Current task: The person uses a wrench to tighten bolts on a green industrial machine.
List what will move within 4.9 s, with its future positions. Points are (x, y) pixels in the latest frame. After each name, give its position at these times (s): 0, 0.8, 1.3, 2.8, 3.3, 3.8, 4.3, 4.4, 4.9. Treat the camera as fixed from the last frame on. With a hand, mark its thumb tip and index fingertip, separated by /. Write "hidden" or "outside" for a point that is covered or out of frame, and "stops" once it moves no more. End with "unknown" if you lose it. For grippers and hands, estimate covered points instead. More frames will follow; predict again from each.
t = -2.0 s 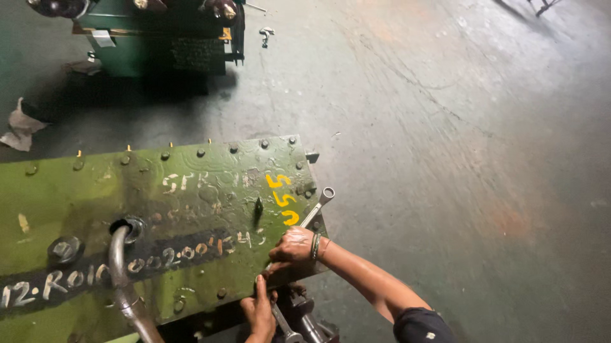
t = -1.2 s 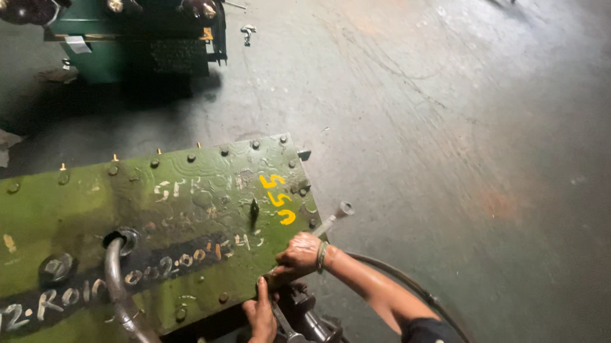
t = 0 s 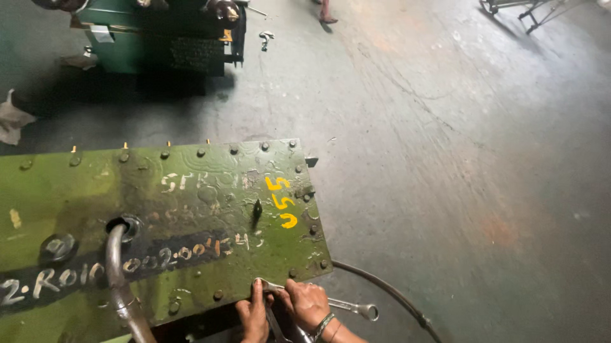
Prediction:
long ring wrench: (315, 298) (307, 304) (312, 256) (317, 287) (306, 327) (318, 267) (293, 235) stops
left hand: (258, 283)/(262, 284) (256, 286)/(264, 295) (257, 278)/(257, 279) (250, 264)/(253, 289) (251, 268)/(256, 276) (242, 279)/(251, 288) (251, 277)/(253, 295) (249, 275)/(252, 297) (245, 274)/(250, 295)
right hand: (279, 291)/(291, 293) (272, 304)/(289, 305) (276, 278)/(292, 268) (305, 294)/(328, 293) (301, 331)/(318, 340) (312, 273)/(334, 271) (293, 242)/(309, 227) (293, 243)/(305, 227) (290, 238)/(300, 226)

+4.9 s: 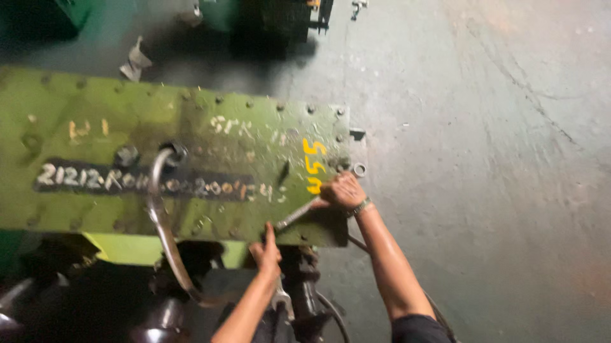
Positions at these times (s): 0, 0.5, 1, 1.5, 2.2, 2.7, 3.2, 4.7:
long ring wrench: (316, 202) (326, 219) (328, 250) (321, 267) (325, 223) (325, 209) (329, 216) (288, 214)
open-end wrench: (280, 286) (279, 278) (280, 282) (284, 280) (280, 282) (286, 293) (285, 290) (242, 278)
left hand: (269, 225)/(269, 245) (267, 220)/(268, 240) (270, 221)/(271, 236) (275, 221)/(276, 235) (275, 233)/(278, 239) (276, 228)/(279, 237) (271, 223)/(268, 223) (242, 250)/(240, 254)
right hand: (315, 204)/(329, 195) (318, 222)/(341, 223) (320, 256)/(340, 257) (317, 274)/(336, 285) (322, 227)/(341, 224) (319, 216)/(336, 207) (320, 220)/(337, 216) (283, 219)/(303, 214)

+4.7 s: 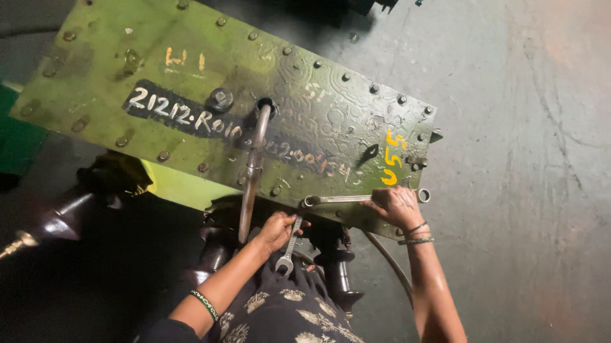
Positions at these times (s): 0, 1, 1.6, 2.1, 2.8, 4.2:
long ring wrench: (367, 198) (337, 253) (357, 175) (355, 240) (353, 229) (365, 189)
open-end wrench: (291, 243) (307, 244) stops
left hand: (295, 217)/(293, 220) (305, 204)/(307, 209) (308, 203)/(302, 211) (306, 202)/(305, 208) (307, 202)/(306, 210) (305, 202)/(303, 205)
right hand: (362, 202)/(380, 202) (339, 260)/(346, 266) (351, 175)/(367, 171) (346, 234)/(356, 249) (346, 226)/(358, 231) (354, 187)/(369, 192)

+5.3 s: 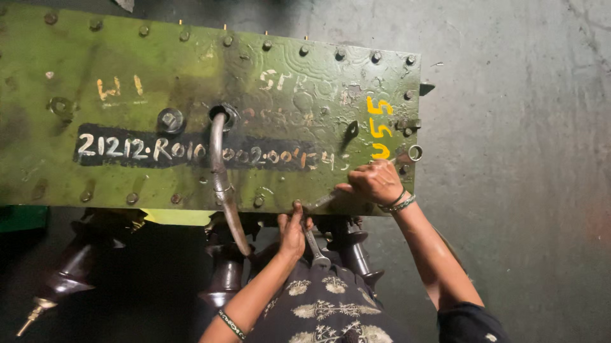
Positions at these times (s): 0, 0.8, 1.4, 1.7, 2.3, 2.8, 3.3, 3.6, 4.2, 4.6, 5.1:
long ring wrench: (358, 183) (348, 168) (362, 207) (349, 234) (364, 199) (364, 207) (363, 206) (358, 231) (366, 212) (361, 181) (365, 204)
left hand: (296, 205)/(296, 208) (292, 195)/(290, 205) (294, 183)/(297, 191) (293, 177)/(296, 192) (291, 196)/(293, 203) (298, 191)/(297, 207) (294, 185)/(298, 192) (294, 180)/(289, 189) (279, 200)/(287, 199) (296, 197)/(295, 210) (293, 192)/(287, 205)
right hand: (340, 188)/(363, 184) (333, 180)/(349, 169) (332, 215)/(360, 214) (335, 234)/(355, 244) (345, 200)/(372, 205) (343, 208)/(366, 212) (354, 214)/(382, 217) (351, 237)/(375, 245) (366, 215)/(392, 225) (357, 188)/(379, 183) (356, 208)/(383, 212)

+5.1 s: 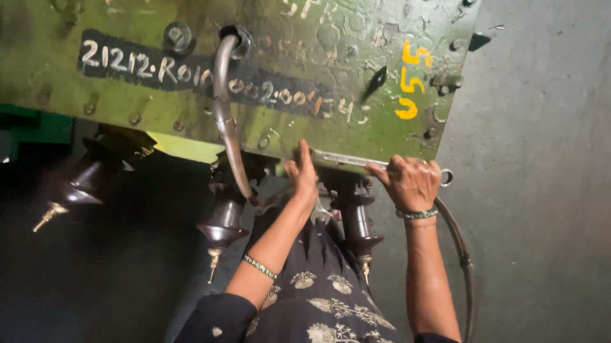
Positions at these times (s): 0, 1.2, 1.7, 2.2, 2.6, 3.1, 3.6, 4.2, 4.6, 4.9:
long ring wrench: (378, 165) (377, 169) (375, 146) (374, 166) (370, 171) (391, 157) (329, 127) (312, 196) (338, 160) (333, 135)
open-end wrench: (318, 204) (315, 204) (316, 203) (317, 200) (316, 197) (297, 192) (288, 185) (296, 181) (290, 186) (294, 182)
left hand: (303, 142)/(296, 156) (286, 149)/(298, 149) (302, 144)/(299, 159) (301, 136)/(297, 151) (300, 131)/(298, 146) (301, 165)/(306, 165) (274, 150)/(276, 146) (280, 147)/(277, 144) (276, 155)/(275, 150) (280, 148)/(276, 145)
right hand: (368, 168)/(397, 176) (374, 173)/(402, 185) (370, 150)/(398, 151) (364, 166)/(392, 178) (358, 172)/(386, 185) (379, 160)/(413, 176) (322, 133)/(357, 130) (315, 197)/(322, 203) (336, 159)/(348, 166) (324, 135)/(358, 143)

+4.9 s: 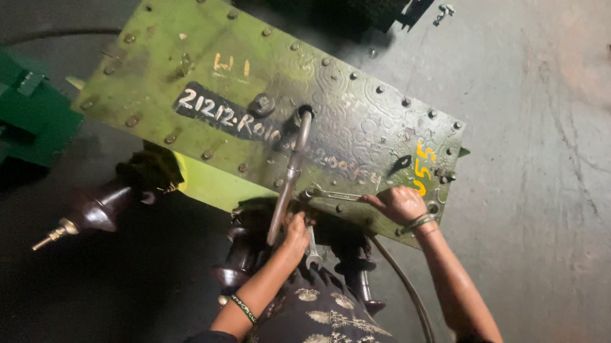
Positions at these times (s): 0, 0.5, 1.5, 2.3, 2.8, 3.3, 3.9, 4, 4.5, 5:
long ring wrench: (370, 200) (369, 179) (369, 193) (357, 182) (344, 144) (328, 246) (349, 152) (352, 153) (360, 219) (338, 145)
left hand: (303, 208)/(300, 205) (301, 208)/(302, 203) (303, 213)/(307, 211) (302, 212)/(306, 203) (304, 212)/(303, 203) (302, 220)/(309, 219) (303, 214)/(306, 205) (306, 214)/(308, 204) (306, 221)/(310, 213) (303, 216)/(309, 211)
right hand: (365, 199)/(388, 210) (367, 182)/(389, 180) (366, 194)/(387, 195) (329, 193)/(350, 192) (320, 188)/(327, 171) (321, 225)/(327, 228) (329, 193)/(347, 174) (328, 195)/(337, 178) (329, 209)/(340, 217) (321, 188)/(339, 172)

